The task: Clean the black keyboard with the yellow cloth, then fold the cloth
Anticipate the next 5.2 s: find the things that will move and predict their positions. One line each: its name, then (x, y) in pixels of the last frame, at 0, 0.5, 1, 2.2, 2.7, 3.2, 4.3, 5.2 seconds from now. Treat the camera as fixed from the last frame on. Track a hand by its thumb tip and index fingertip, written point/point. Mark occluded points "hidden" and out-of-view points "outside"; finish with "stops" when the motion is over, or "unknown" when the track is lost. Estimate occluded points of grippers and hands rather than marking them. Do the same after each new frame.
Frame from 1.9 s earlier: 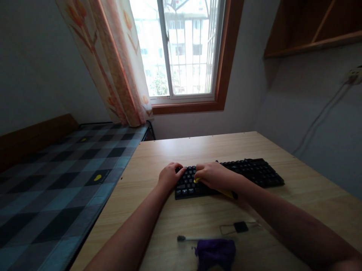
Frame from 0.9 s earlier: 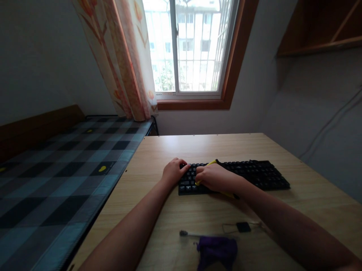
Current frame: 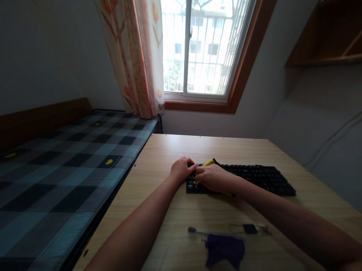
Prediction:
yellow cloth with dark trim: (212, 175) (207, 174) (204, 174) (208, 177) (203, 178) (209, 177) (214, 175) (224, 176)
left hand: (196, 165)/(194, 166) (196, 165)/(193, 166) (193, 168)/(193, 166) (197, 165)/(194, 166) (197, 165)/(194, 166) (197, 165)/(194, 166) (197, 165)/(194, 166) (203, 166)/(203, 164)
right hand: (200, 181)/(199, 184) (196, 180)/(193, 184) (191, 180)/(188, 185) (200, 186)/(201, 189) (196, 189)/(195, 191) (201, 187)/(200, 190) (207, 186)/(206, 190) (218, 186)/(216, 189)

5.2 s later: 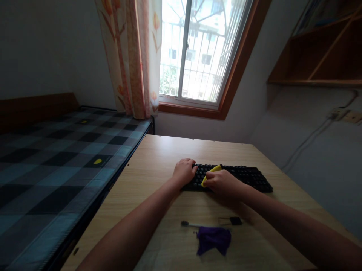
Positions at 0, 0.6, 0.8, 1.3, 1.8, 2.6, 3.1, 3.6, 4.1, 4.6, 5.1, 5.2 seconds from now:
yellow cloth with dark trim: (215, 175) (226, 175) (230, 175) (211, 174) (240, 178) (223, 176) (261, 181) (246, 181) (247, 180) (243, 180) stops
left hand: (196, 167)/(195, 165) (198, 169)/(197, 165) (198, 168)/(196, 164) (197, 168)/(196, 164) (197, 168)/(196, 164) (196, 167)/(196, 164) (196, 166)/(196, 163) (204, 172)/(204, 166) (207, 182)/(206, 167) (207, 182)/(206, 167) (208, 183)/(206, 167) (208, 186)/(206, 167)
right hand: (209, 184)/(208, 188) (220, 185)/(217, 188) (224, 185)/(221, 187) (203, 186)/(201, 187) (233, 185)/(230, 186) (215, 183)/(215, 187) (247, 173)/(242, 173) (233, 184)/(228, 180) (233, 183)/(227, 179) (229, 185)/(224, 183) (229, 185)/(226, 185) (228, 185)/(226, 186)

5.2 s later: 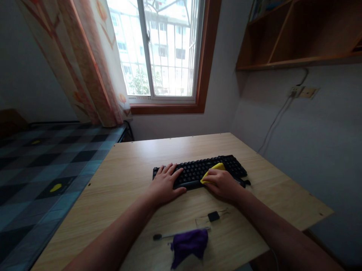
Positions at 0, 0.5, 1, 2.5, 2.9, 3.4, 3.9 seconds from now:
yellow cloth with dark trim: (218, 175) (219, 175) (224, 173) (230, 172) (229, 174) (239, 174) (236, 175)
right hand: (204, 183)/(203, 184) (206, 181)/(205, 183) (211, 178)/(209, 178) (215, 174)/(213, 174) (214, 179)/(213, 181) (225, 171)/(224, 171) (219, 177)/(217, 177)

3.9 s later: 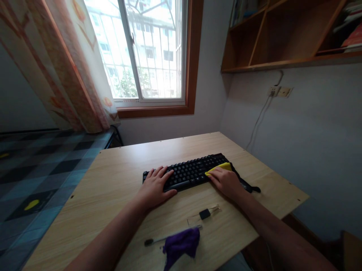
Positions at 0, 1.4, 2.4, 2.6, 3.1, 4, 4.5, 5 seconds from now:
yellow cloth with dark trim: (225, 172) (205, 175) (228, 170) (228, 171) (223, 168) (235, 170) (235, 172) (237, 173)
right hand: (209, 176)/(208, 176) (193, 188)/(195, 189) (214, 176)/(211, 175) (216, 179)/(212, 179) (212, 177)/(212, 177) (225, 174)/(219, 170) (224, 176)/(218, 173) (224, 178)/(219, 176)

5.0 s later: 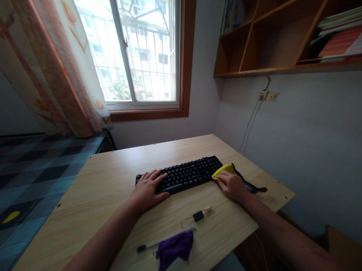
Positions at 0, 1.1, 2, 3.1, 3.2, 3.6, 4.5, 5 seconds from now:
yellow cloth with dark trim: (230, 175) (231, 172) (232, 173) (239, 171) (240, 172) (237, 173) (245, 177) (247, 184)
right hand: (217, 180)/(213, 178) (220, 175)/(216, 173) (221, 179)/(217, 178) (225, 168)/(221, 166) (226, 169)/(221, 167) (226, 176)/(222, 175) (229, 176)/(227, 177) (231, 183)/(229, 178)

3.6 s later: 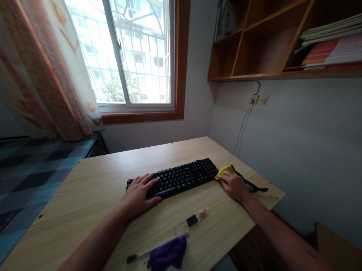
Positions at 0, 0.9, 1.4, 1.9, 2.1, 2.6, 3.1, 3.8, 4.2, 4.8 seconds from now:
black keyboard: (177, 178) (177, 178) (177, 178) (177, 178) (177, 178) (177, 178) (177, 178) (177, 178) (175, 179) (192, 157)
yellow cloth with dark trim: (231, 176) (238, 180) (241, 187) (243, 188) (239, 190) (229, 197) (227, 203) (230, 202) stops
left hand: (160, 198)/(159, 178) (160, 198)/(159, 178) (160, 198)/(159, 178) (121, 184)/(129, 178) (123, 187)/(128, 183) (125, 189)/(129, 185) (125, 189)/(129, 185) (132, 192)/(131, 187) (132, 193)/(130, 187) (128, 192)/(126, 185)
right hand: (220, 179)/(216, 177) (223, 179)/(221, 180) (224, 185)/(223, 181) (230, 190)/(223, 183) (229, 195)/(221, 189) (216, 197)/(209, 191) (221, 210)/(213, 191) (199, 185)/(191, 171) (196, 191)/(182, 171) (202, 170)/(199, 155)

